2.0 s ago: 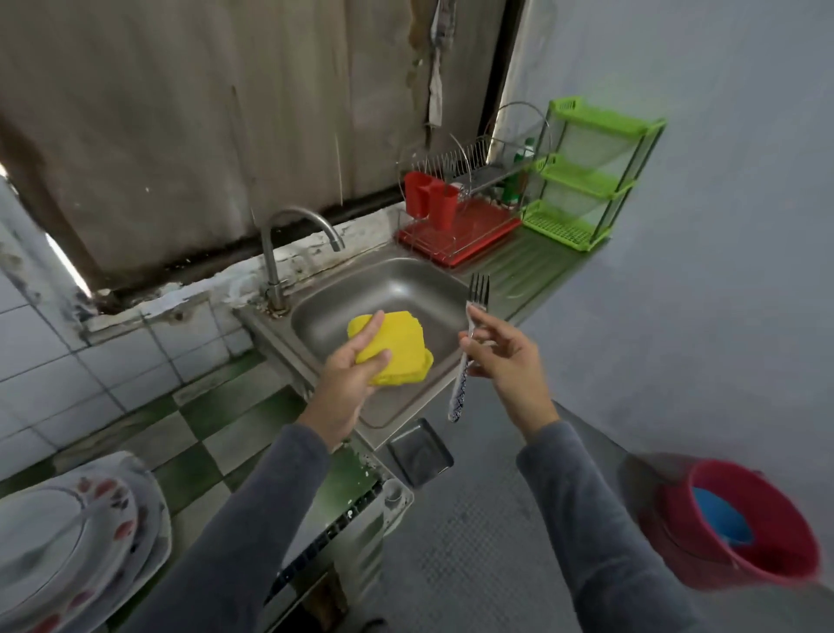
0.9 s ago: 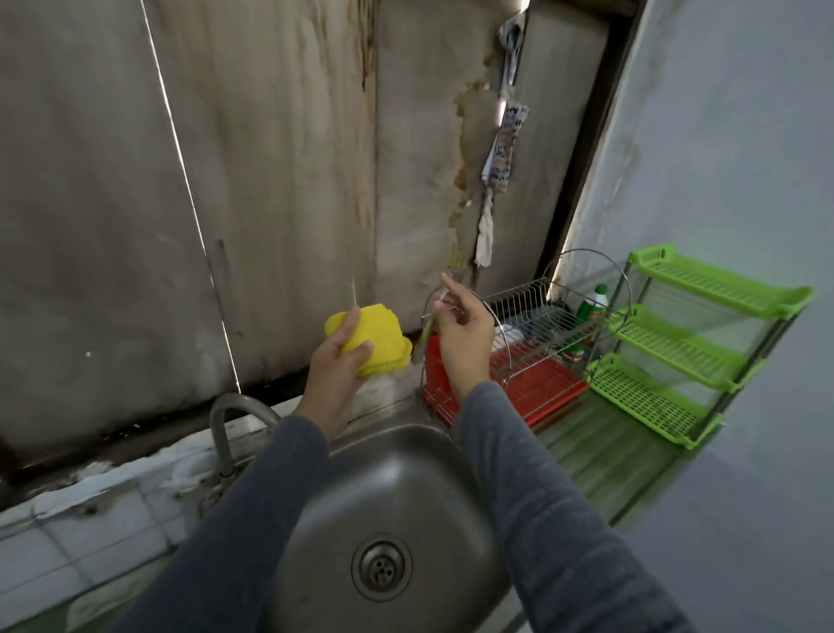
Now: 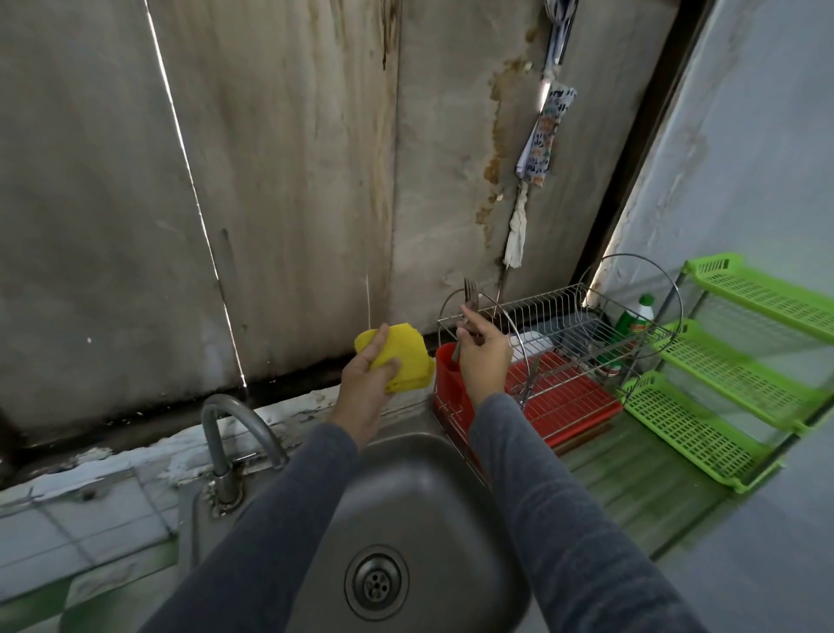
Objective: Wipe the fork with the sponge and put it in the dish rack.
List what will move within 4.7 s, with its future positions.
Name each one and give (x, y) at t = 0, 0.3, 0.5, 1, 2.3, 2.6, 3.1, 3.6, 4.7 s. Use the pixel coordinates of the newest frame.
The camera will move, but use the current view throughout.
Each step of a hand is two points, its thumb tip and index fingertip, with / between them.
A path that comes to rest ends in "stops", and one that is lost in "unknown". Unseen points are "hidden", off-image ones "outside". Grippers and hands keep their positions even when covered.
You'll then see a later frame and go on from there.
yellow sponge cloth: (397, 358) (402, 379) (397, 403) (345, 503) outside outside outside outside outside
metal fork: (464, 324) (464, 341) (466, 342) (466, 342) hidden hidden hidden hidden hidden
left hand: (400, 362)/(384, 325) (405, 383)/(389, 346) (398, 406)/(381, 368) (342, 513)/(330, 461) outside outside outside outside outside
right hand: (457, 333)/(460, 309) (455, 351)/(456, 338) (458, 360)/(456, 352) (409, 457)/(406, 444) outside outside outside outside outside

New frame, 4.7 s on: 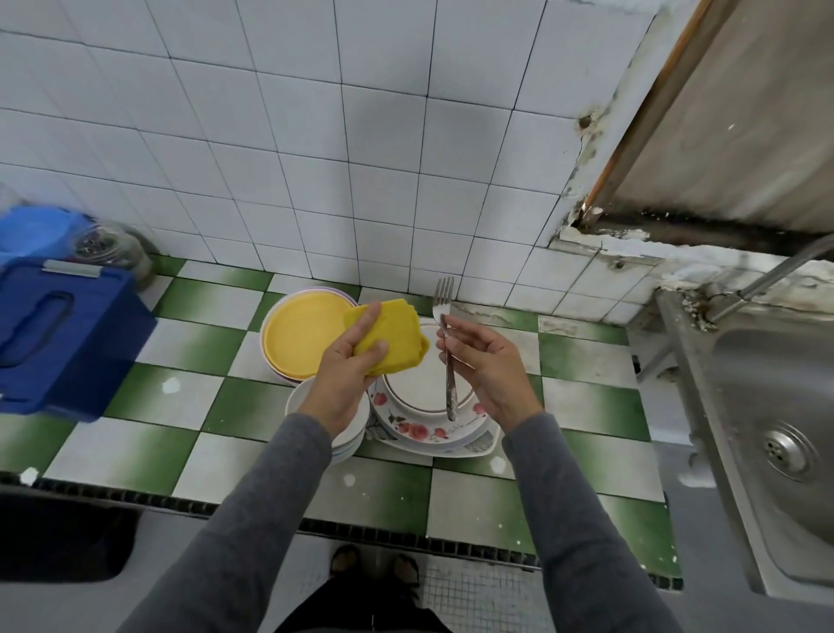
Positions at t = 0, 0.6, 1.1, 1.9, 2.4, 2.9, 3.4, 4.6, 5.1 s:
yellow sponge cloth: (390, 335) (361, 303) (350, 291) (342, 287) (351, 297) (359, 317) (357, 328) (366, 323) (368, 323)
metal fork: (447, 348) (407, 360) (387, 343) (377, 325) (368, 307) (375, 302) (392, 290) (379, 316) (388, 303)
left hand: (388, 345)/(379, 304) (365, 319)/(358, 270) (351, 308)/(348, 259) (346, 304)/(346, 253) (357, 307)/(356, 259) (348, 323)/(361, 281) (346, 332)/(364, 293) (361, 326)/(370, 282) (359, 326)/(370, 284)
right hand: (446, 346)/(444, 320) (401, 350)/(394, 330) (383, 334)/(379, 312) (370, 314)/(367, 292) (365, 291)/(369, 267) (376, 284)/(384, 242) (400, 271)/(411, 232) (371, 292)/(367, 250) (378, 285)/(387, 250)

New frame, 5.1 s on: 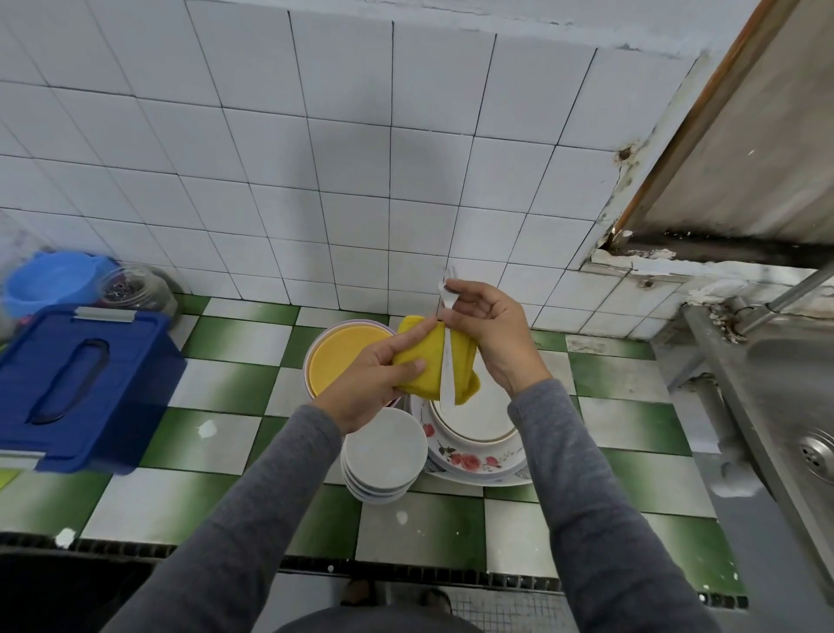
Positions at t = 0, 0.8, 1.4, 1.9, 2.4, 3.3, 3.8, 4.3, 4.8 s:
yellow sponge cloth: (437, 359) (435, 351) (441, 369) (441, 362) (433, 345) (412, 319) (411, 308) (415, 314) (413, 315)
metal fork: (448, 337) (449, 322) (463, 311) (462, 309) (446, 344) (446, 343) (451, 345) stops
left hand: (428, 362)/(436, 320) (431, 353)/(440, 314) (434, 368)/(449, 328) (432, 363)/(445, 322) (429, 347)/(434, 308) (414, 322)/(409, 281) (404, 313)/(399, 270) (408, 320)/(407, 276) (412, 323)/(411, 274)
right hand: (441, 319)/(448, 285) (451, 300)/(461, 271) (463, 292)/(477, 264) (464, 288)/(476, 260) (444, 320)/(445, 290) (446, 350)/(436, 306) (451, 352)/(441, 314) (451, 353)/(445, 313) (456, 347)/(441, 312)

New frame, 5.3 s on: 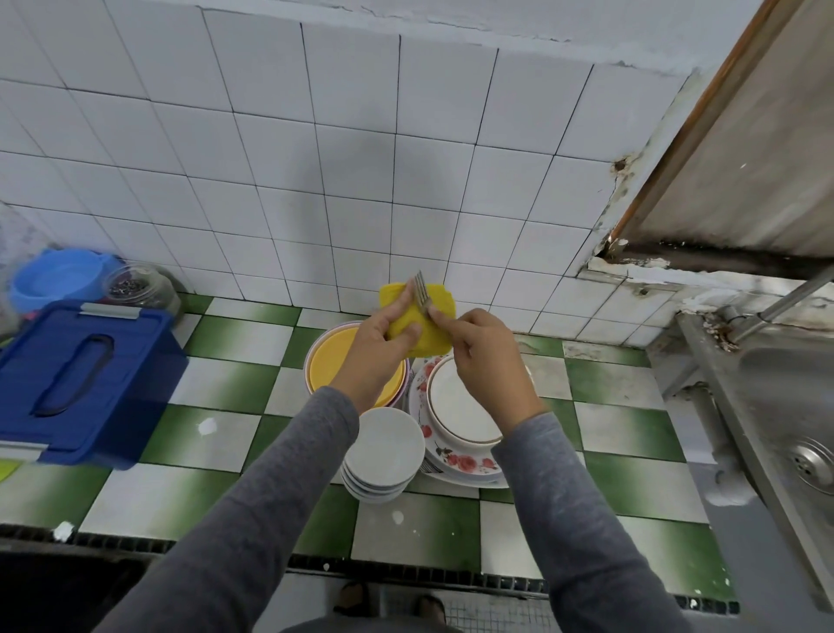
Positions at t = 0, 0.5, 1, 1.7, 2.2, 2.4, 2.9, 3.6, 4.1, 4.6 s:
yellow sponge cloth: (417, 318) (414, 327) (403, 310) (405, 313) (508, 339) (620, 386) outside outside outside outside
metal fork: (440, 329) (440, 348) (439, 364) (441, 350) (549, 379) (675, 426) outside outside outside outside
left hand: (420, 325)/(418, 277) (412, 334)/(413, 287) (399, 322)/(398, 276) (406, 321)/(409, 276) (501, 349)/(514, 303) (615, 393)/(639, 344) outside outside outside outside
right hand: (456, 332)/(432, 303) (432, 341)/(426, 310) (429, 356)/(423, 328) (432, 340)/(432, 304) (541, 373)/(563, 333) (671, 423)/(712, 387) outside outside outside outside

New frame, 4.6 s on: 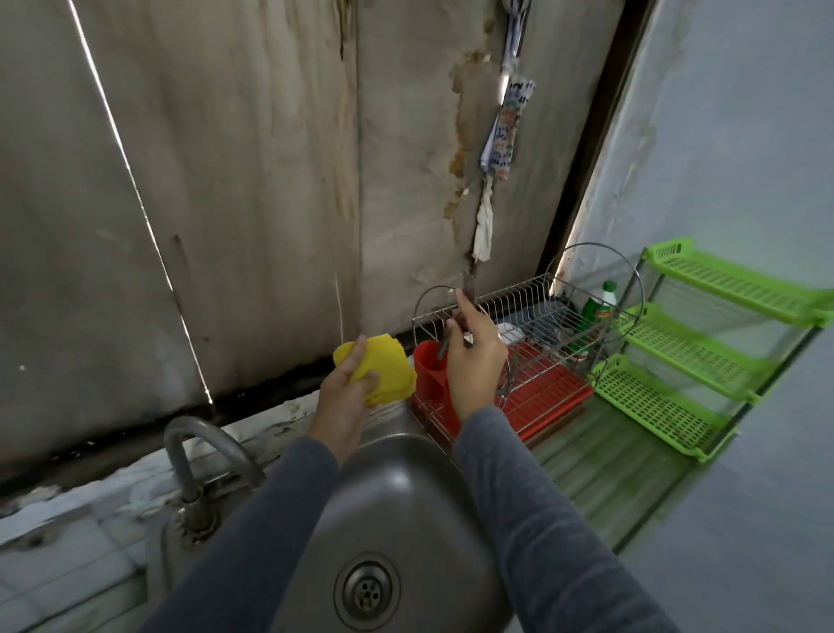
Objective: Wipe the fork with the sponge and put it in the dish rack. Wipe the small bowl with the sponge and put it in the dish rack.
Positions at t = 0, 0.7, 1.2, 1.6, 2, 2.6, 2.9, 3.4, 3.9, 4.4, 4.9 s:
yellow sponge cloth: (378, 369) (384, 369) (387, 397) (383, 451) (322, 567) outside hidden hidden hidden hidden hidden
left hand: (377, 372)/(363, 338) (386, 372)/(372, 338) (389, 402)/(375, 364) (384, 457)/(370, 412) (324, 579)/(303, 528) outside unknown
right hand: (453, 325)/(461, 295) (436, 331)/(445, 303) (429, 364)/(438, 347) (430, 415)/(426, 421) (383, 526)/(384, 509) outside outside unknown

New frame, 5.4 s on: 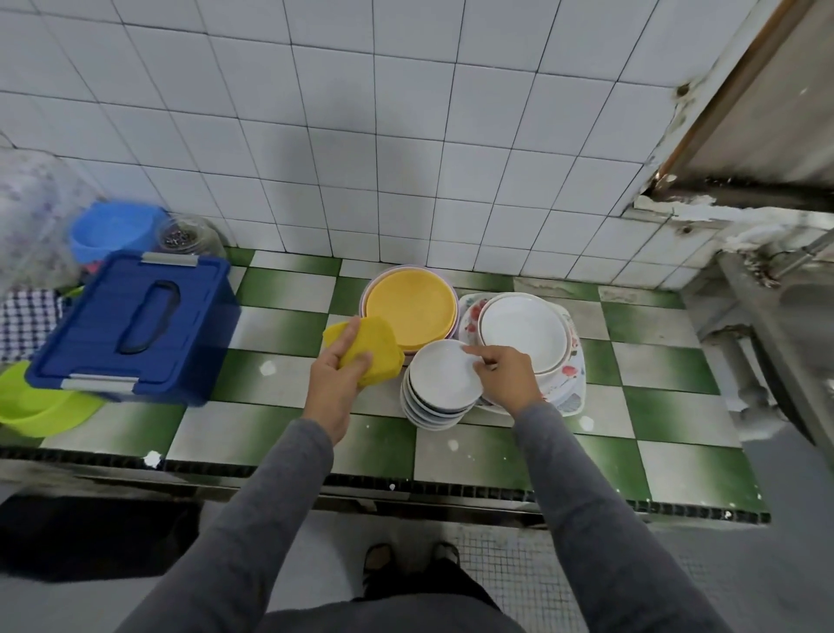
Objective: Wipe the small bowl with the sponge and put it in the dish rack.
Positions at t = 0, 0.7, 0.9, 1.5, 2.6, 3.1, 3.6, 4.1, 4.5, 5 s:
yellow sponge cloth: (366, 350) (416, 335) (419, 334) (413, 328) (390, 341) (384, 335) (383, 331) (383, 332) (392, 325) (452, 287)
small white bowl: (446, 375) (465, 332) (471, 332) (468, 335) (493, 355) (487, 351) (481, 350) (481, 355) (476, 344) (476, 324)
left hand: (372, 355)/(357, 320) (442, 326)/(416, 305) (442, 330)/(420, 304) (433, 325)/(417, 300) (396, 346)/(382, 311) (392, 339)/(378, 304) (391, 335)/(379, 301) (391, 335)/(378, 301) (386, 318)/(371, 280) (474, 317)/(458, 260)
right hand: (479, 365)/(466, 351) (505, 320)/(490, 303) (507, 319)/(494, 302) (492, 342)/(489, 315) (509, 353)/(504, 323) (494, 351)/(489, 316) (480, 358)/(472, 321) (479, 363)/(468, 327) (494, 330)/(490, 305) (490, 303)/(490, 273)

